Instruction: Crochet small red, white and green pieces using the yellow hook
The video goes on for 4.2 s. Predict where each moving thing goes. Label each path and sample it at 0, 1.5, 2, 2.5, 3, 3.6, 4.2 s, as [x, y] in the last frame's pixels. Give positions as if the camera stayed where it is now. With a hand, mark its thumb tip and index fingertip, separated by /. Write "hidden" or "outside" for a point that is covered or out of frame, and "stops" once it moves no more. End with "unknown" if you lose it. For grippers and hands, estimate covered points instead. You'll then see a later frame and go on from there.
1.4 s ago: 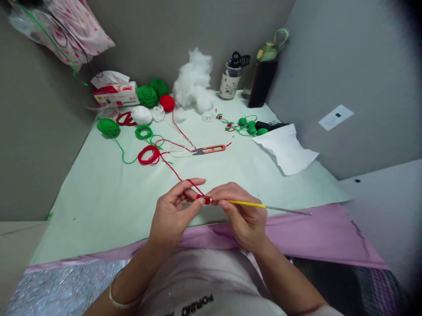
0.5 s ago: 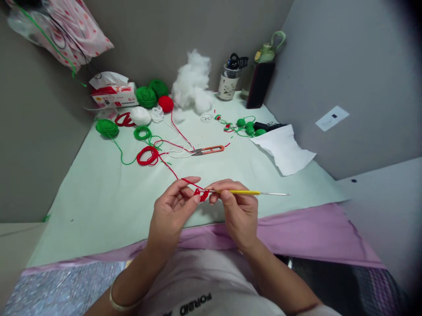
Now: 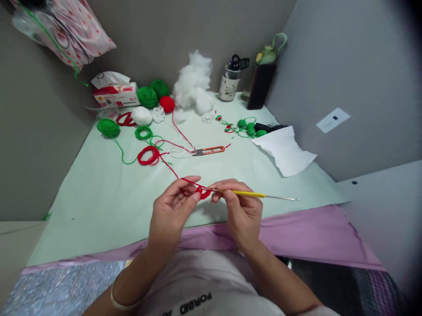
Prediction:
yellow crochet hook: [251, 194] [251, 200] [249, 202] [244, 210] [255, 192] [249, 205] [248, 197]
small red crochet piece: [204, 192] [203, 197] [202, 199] [203, 199] [202, 198] [211, 201] [209, 202]
left hand: [200, 191]/[198, 180] [204, 196]/[201, 183] [204, 196]/[198, 177] [208, 197]/[198, 174] [205, 191]/[201, 173] [213, 197]/[206, 170] [213, 197]/[209, 173]
right hand: [224, 188]/[215, 189] [224, 195]/[214, 195] [222, 197]/[211, 198] [213, 201]/[204, 196] [233, 189]/[225, 190] [219, 199]/[212, 197] [224, 196]/[216, 195]

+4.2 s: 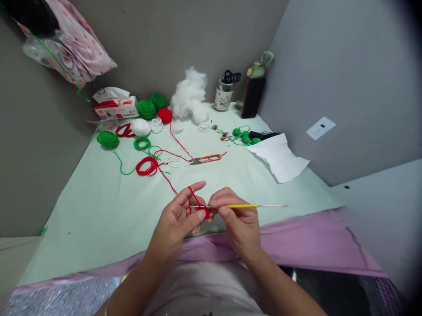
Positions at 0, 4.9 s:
yellow crochet hook: [241, 206] [199, 167]
small red crochet piece: [205, 212] [185, 171]
right hand: [219, 206]/[211, 205] [181, 170]/[193, 177]

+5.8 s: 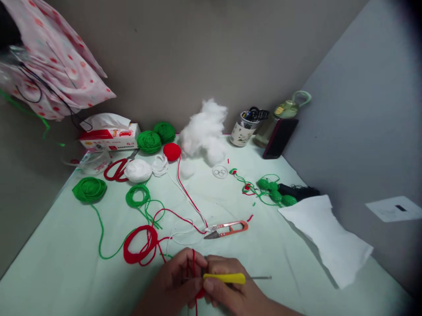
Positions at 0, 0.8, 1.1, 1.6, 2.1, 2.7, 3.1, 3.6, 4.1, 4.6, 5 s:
yellow crochet hook: [226, 278] [207, 253] outside hidden hidden hidden hidden hidden hidden outside hidden
small red crochet piece: [200, 291] [187, 270] outside hidden hidden hidden hidden hidden hidden outside hidden
left hand: [208, 276]/[205, 269] [194, 263]/[190, 249] outside/[210, 301] unknown

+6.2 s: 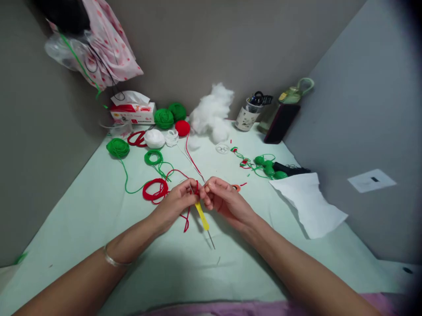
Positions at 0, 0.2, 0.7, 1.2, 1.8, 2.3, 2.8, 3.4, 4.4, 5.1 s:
yellow crochet hook: [202, 216] [200, 221] [196, 224] [205, 209] [210, 192] [214, 194] [218, 196] hidden [204, 193] [203, 189]
left hand: [204, 198]/[199, 195] [202, 203]/[197, 200] [197, 206]/[192, 204] [203, 195]/[199, 194] [203, 195]/[199, 198] [204, 195]/[198, 197] [204, 197]/[199, 194] [202, 191]/[195, 197] [201, 196]/[194, 200] [202, 198]/[197, 192]
right hand: [205, 183]/[208, 195] [200, 189]/[208, 200] [198, 195]/[209, 205] [208, 176]/[212, 190] [195, 209]/[186, 210] [203, 194]/[202, 201] [200, 195]/[200, 197] [200, 196]/[199, 198] [208, 196]/[207, 200] [204, 198]/[202, 203]

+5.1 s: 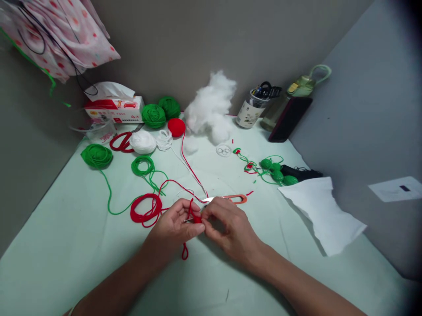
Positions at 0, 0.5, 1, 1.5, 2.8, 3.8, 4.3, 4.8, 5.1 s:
yellow crochet hook: [204, 209] [203, 206] [209, 208] [206, 205] hidden [206, 221] [212, 236] [207, 245] [204, 232]
small red crochet piece: [196, 219] [192, 222] [190, 219] [188, 215] [186, 217] [191, 218] [194, 220] [191, 232] [193, 223]
orange thread snips: [230, 199] [230, 199] [223, 202] [250, 182] [213, 215] [241, 181] stops
left hand: [205, 224]/[198, 213] [200, 217]/[188, 209] [201, 217]/[193, 207] [194, 211]/[188, 203] [193, 210]/[186, 203] [195, 210]/[189, 206] [198, 223]/[196, 198] [197, 219]/[196, 203] [200, 223]/[196, 205]
right hand: [206, 219]/[205, 226] [216, 211]/[215, 220] [235, 200]/[222, 194] [255, 191]/[248, 192] [205, 220]/[198, 216] [202, 223]/[201, 223] [201, 226]/[190, 226] [193, 236]/[191, 240] [197, 231]/[197, 231]

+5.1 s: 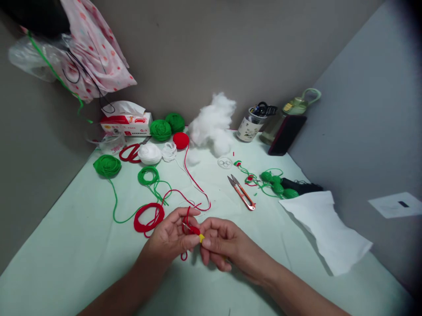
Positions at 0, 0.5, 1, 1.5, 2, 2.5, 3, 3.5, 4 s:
yellow crochet hook: [205, 241] [218, 247] [224, 227] [232, 236] [282, 287] [268, 285] [243, 234] [242, 232] [241, 230]
small red crochet piece: [194, 232] [198, 232] [200, 241] [210, 252] outside outside [238, 257] [233, 257] [228, 256]
white yarn strand: [201, 213] [201, 213] [201, 213] [201, 213] [201, 213] [181, 225] [181, 227] [211, 238] [224, 253]
left hand: [202, 233]/[198, 214] [202, 231]/[198, 213] [202, 237]/[201, 215] [203, 250]/[201, 223] [148, 209]/[144, 214] [178, 218]/[177, 223] [177, 207]/[170, 207] [212, 215]/[203, 203] [202, 211]/[213, 212]
right hand: [198, 239]/[199, 240] [206, 230]/[200, 228] [204, 245]/[201, 234] [208, 250]/[210, 245] outside outside [230, 247]/[229, 244] unknown

